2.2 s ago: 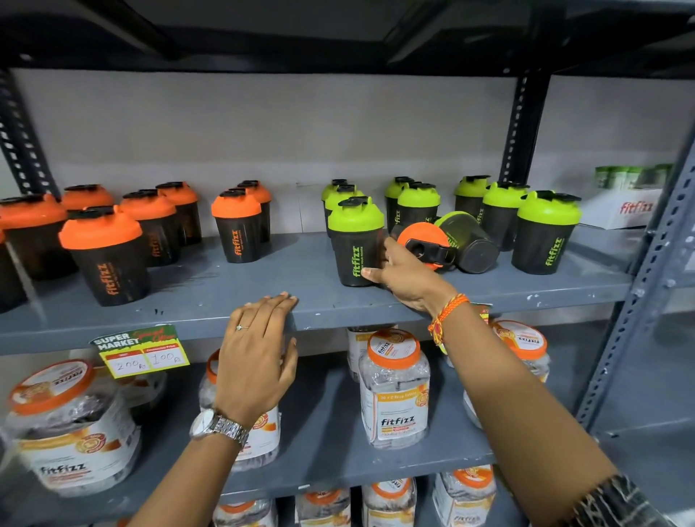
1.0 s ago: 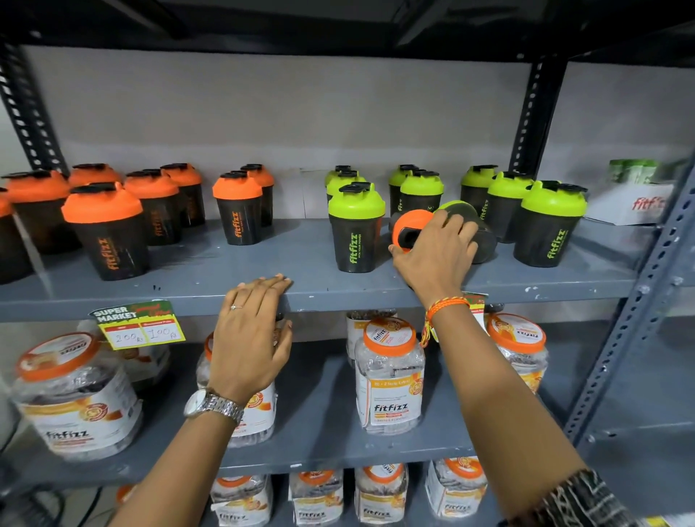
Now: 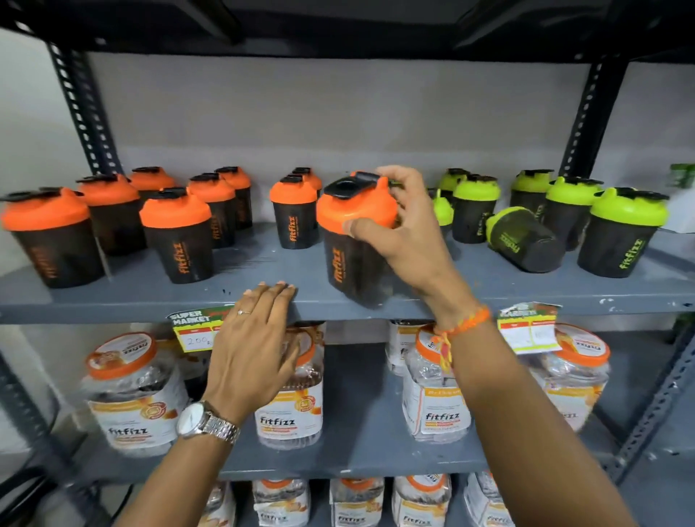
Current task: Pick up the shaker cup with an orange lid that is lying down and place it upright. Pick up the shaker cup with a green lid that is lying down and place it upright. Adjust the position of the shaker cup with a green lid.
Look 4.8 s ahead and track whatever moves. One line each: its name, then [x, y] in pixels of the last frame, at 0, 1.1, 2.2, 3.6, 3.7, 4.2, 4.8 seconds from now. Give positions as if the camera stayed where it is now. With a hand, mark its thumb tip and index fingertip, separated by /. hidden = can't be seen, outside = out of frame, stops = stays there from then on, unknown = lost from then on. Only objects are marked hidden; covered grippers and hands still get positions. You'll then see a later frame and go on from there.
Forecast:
black shaker cup with green lid: [441, 216] [441, 216] [441, 216] [441, 216] [441, 216] [426, 233] [428, 232]
black shaker cup with orange lid: [359, 237] [289, 236] stops
black shaker cup with green lid: [526, 239] [526, 239] [516, 233] stops
left hand: [296, 338]/[284, 293] [295, 333]/[285, 291] [410, 319]/[395, 289] [414, 283]/[394, 271] [417, 281]/[380, 244] [414, 281]/[398, 250] [420, 278]/[400, 244]
right hand: [343, 227]/[375, 177] [308, 251]/[335, 192] [516, 236]/[552, 224] [506, 269]/[511, 236] [507, 270]/[510, 236] [514, 272]/[510, 241] [517, 271]/[514, 235]

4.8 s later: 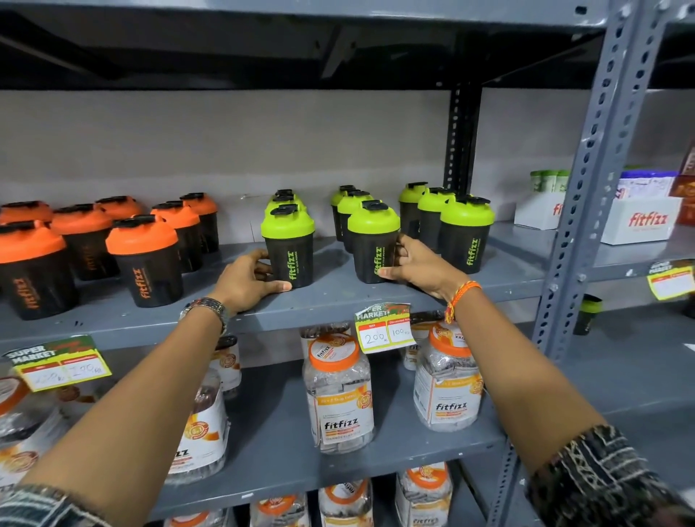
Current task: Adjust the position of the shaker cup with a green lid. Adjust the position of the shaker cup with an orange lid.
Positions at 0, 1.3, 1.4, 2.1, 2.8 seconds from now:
left hand: [290, 290]/[276, 260] [103, 296]/[92, 287] [56, 295]/[30, 289] [31, 312]/[27, 273] [28, 311]/[31, 275]
right hand: [379, 275]/[378, 243] [238, 284]/[272, 225] [165, 300]/[209, 236] [134, 302]/[157, 270] [136, 301]/[166, 267]

